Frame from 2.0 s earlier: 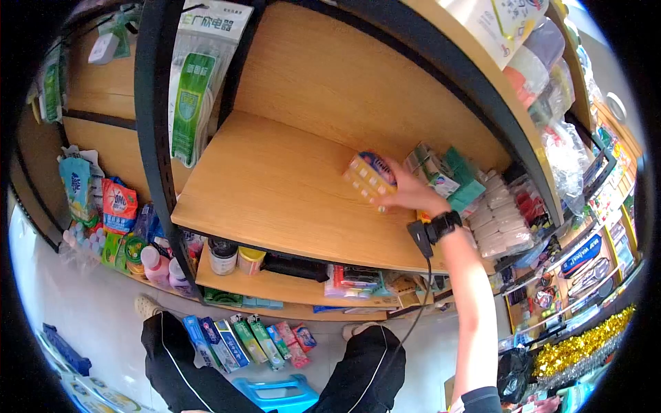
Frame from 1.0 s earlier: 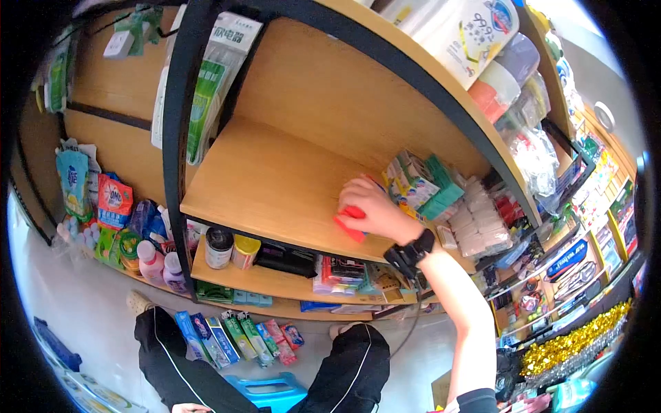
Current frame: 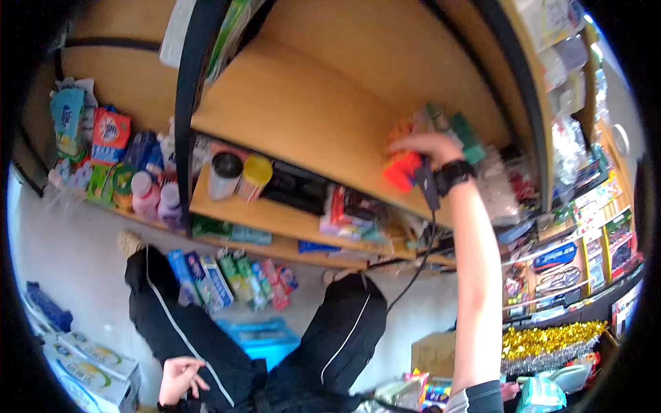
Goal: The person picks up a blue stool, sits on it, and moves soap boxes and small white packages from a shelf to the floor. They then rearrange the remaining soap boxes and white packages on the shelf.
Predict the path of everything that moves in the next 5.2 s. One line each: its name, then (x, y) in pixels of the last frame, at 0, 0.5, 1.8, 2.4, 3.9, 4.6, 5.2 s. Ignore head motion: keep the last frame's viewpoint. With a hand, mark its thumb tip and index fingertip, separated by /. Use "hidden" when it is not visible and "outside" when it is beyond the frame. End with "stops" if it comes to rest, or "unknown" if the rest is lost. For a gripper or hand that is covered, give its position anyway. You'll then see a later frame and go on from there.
orange-red soap packs: (404, 163) (411, 176) (272, 274) (283, 281) stops
yellow soap pack: (448, 166) (448, 166) (448, 166) (448, 166) (308, 308) (252, 276) (254, 282)
left hand: (196, 365)/(203, 368) (199, 365)/(207, 368) (191, 362)/(198, 366) (206, 356)/(212, 358) (212, 358)/(219, 358) (199, 361)/(208, 361) (217, 359)/(220, 357)
right hand: (390, 143)/(393, 149) (409, 188)/(433, 138) (279, 281)/(281, 263) (283, 280)/(298, 266) (311, 320)/(295, 283) (250, 278)/(258, 265) (426, 247)/(416, 232)

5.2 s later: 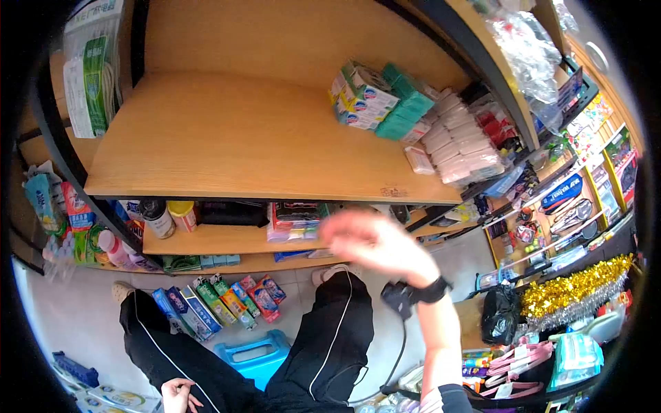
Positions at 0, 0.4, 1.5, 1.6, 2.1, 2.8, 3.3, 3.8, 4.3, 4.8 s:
stack of Safeguard soap boxes: (367, 100) (367, 100) (367, 100) (367, 100) (367, 100) (371, 103) (369, 102) (364, 107) (358, 124) (353, 145)
left hand: (188, 385)/(193, 383) (185, 387)/(191, 385) (209, 406)/(211, 391) (239, 411)/(245, 379) (333, 128)/(325, 105) (340, 134)/(340, 108) (338, 134)/(330, 101) (332, 134)/(322, 117) (318, 166)/(306, 124) (328, 162)/(310, 147)
right hand: (337, 249)/(327, 231) (358, 110)/(391, 82) (388, 133)/(390, 125) (385, 139)/(386, 130) (375, 139)/(383, 123) (375, 143)/(383, 128) (377, 143)/(381, 127) (381, 143)/(382, 130) (385, 170)/(383, 146) (383, 183)/(377, 161)

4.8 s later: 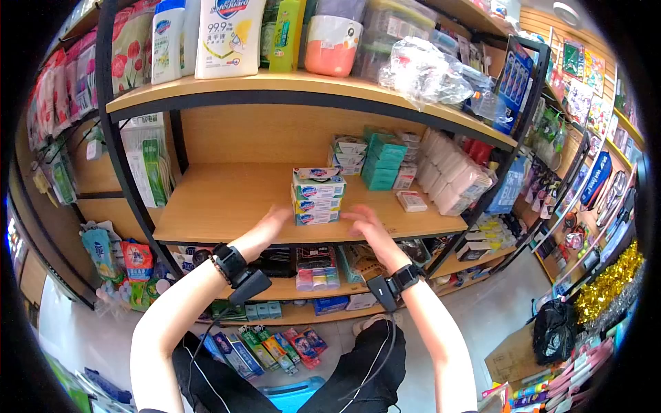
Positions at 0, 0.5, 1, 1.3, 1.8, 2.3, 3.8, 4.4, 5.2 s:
stack of Safeguard soap boxes: (317, 197) (317, 197) (262, 257) (239, 341) (290, 348) (266, 349) (244, 329) (248, 331) hidden
left hand: (294, 209)/(294, 204) (300, 175)/(319, 185) (249, 265)/(238, 240) (228, 357)/(215, 330) (279, 353)/(267, 344) (256, 355)/(247, 350) (236, 334)/(229, 334) (231, 334)/(228, 335) (244, 282)/(251, 262)
right hand: (352, 221)/(353, 207) (338, 175)/(320, 183) (301, 244)/(285, 228) (262, 341)/(264, 314) (306, 343)/(302, 339) (275, 343)/(273, 341) (252, 319)/(251, 323) (259, 318)/(258, 324) (318, 259)/(317, 240)

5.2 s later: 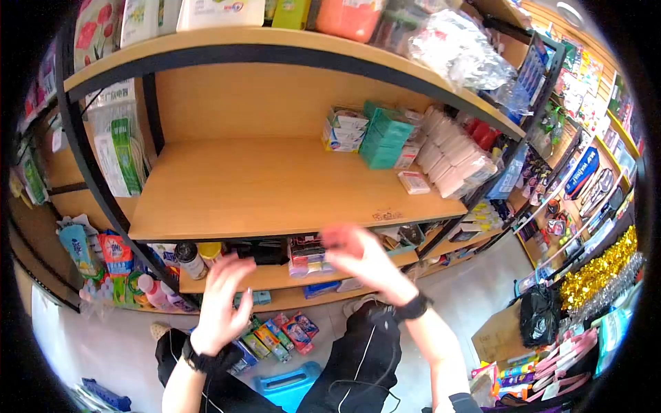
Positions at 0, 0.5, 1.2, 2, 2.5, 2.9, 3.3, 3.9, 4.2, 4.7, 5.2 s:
stack of Safeguard soap boxes: hidden hidden hidden (235, 322) (237, 321) (237, 323) (247, 330) (337, 320) (337, 312) (331, 312) (323, 315)
left hand: (245, 290)/(251, 267) (258, 252)/(252, 224) (253, 251)/(253, 227) (226, 342)/(225, 334) (227, 322)/(230, 327) (225, 325)/(229, 329) (234, 328)/(238, 330) (286, 291)/(298, 268) (273, 262)/(277, 235) (315, 256)/(292, 231) (282, 260)/(281, 233)
right hand: (330, 257)/(326, 233) (353, 151)/(359, 143) (347, 147)/(355, 142) (251, 315)/(255, 315) (242, 310)/(240, 312) (238, 317)/(242, 315) (252, 328)/(256, 319) (345, 323)/(337, 321) (342, 314)/(336, 314) (336, 314)/(332, 315) (333, 317)/(343, 319)

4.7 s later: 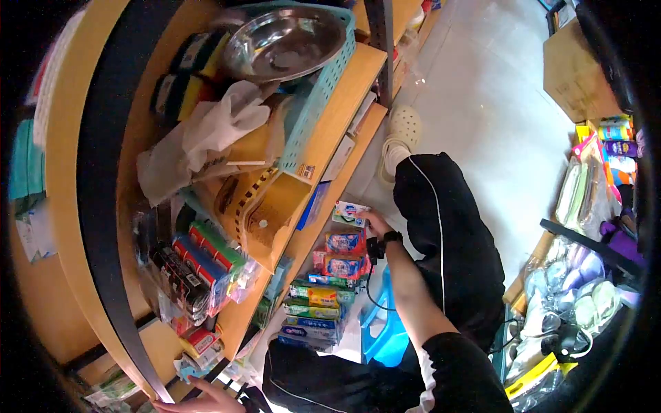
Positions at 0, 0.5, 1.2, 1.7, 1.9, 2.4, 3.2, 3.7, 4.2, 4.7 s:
stack of Safeguard soap boxes: (36, 231) (36, 231) (36, 231) (46, 200) (48, 220) (45, 273) (87, 380) (92, 384) (101, 400) outside
left hand: (190, 380)/(154, 400) (191, 390)/(157, 405) (294, 370)/(285, 366) (297, 364)/(289, 359) (297, 366)/(292, 360) (300, 369)/(295, 361) (309, 371)/(306, 364) (318, 361)/(316, 355) stops
right hand: (358, 214)/(357, 211) (358, 219)/(373, 206) unknown

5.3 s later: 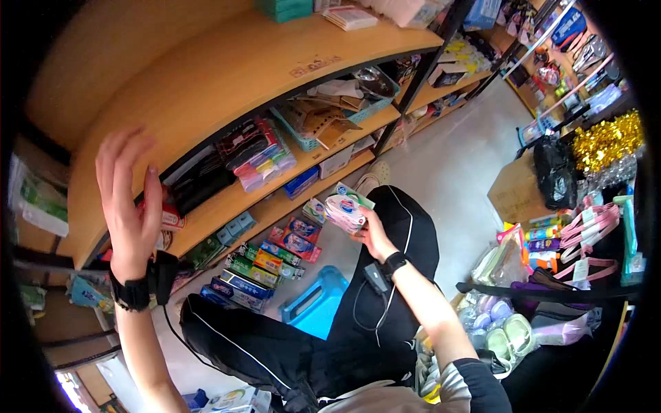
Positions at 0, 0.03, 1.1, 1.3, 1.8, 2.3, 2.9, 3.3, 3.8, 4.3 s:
stack of Safeguard soap boxes: (347, 209) (346, 208) (330, 234) stops
left hand: (142, 170)/(147, 141) (146, 156)/(151, 125) (100, 132)/(95, 110) (166, 126)/(150, 90) (184, 120)/(172, 88) (174, 394)/(169, 385) (208, 362)/(205, 349) (156, 133)/(142, 109) (179, 114)/(158, 86) (179, 114)/(162, 87)
right hand: (364, 209)/(356, 211) (361, 210)/(355, 212) (328, 241)/(336, 241) (328, 239)/(339, 241) (336, 214)/(343, 203) (345, 218)/(341, 201) (378, 230)/(373, 216) (381, 131)/(400, 82) (262, 27)/outside (279, 19)/outside

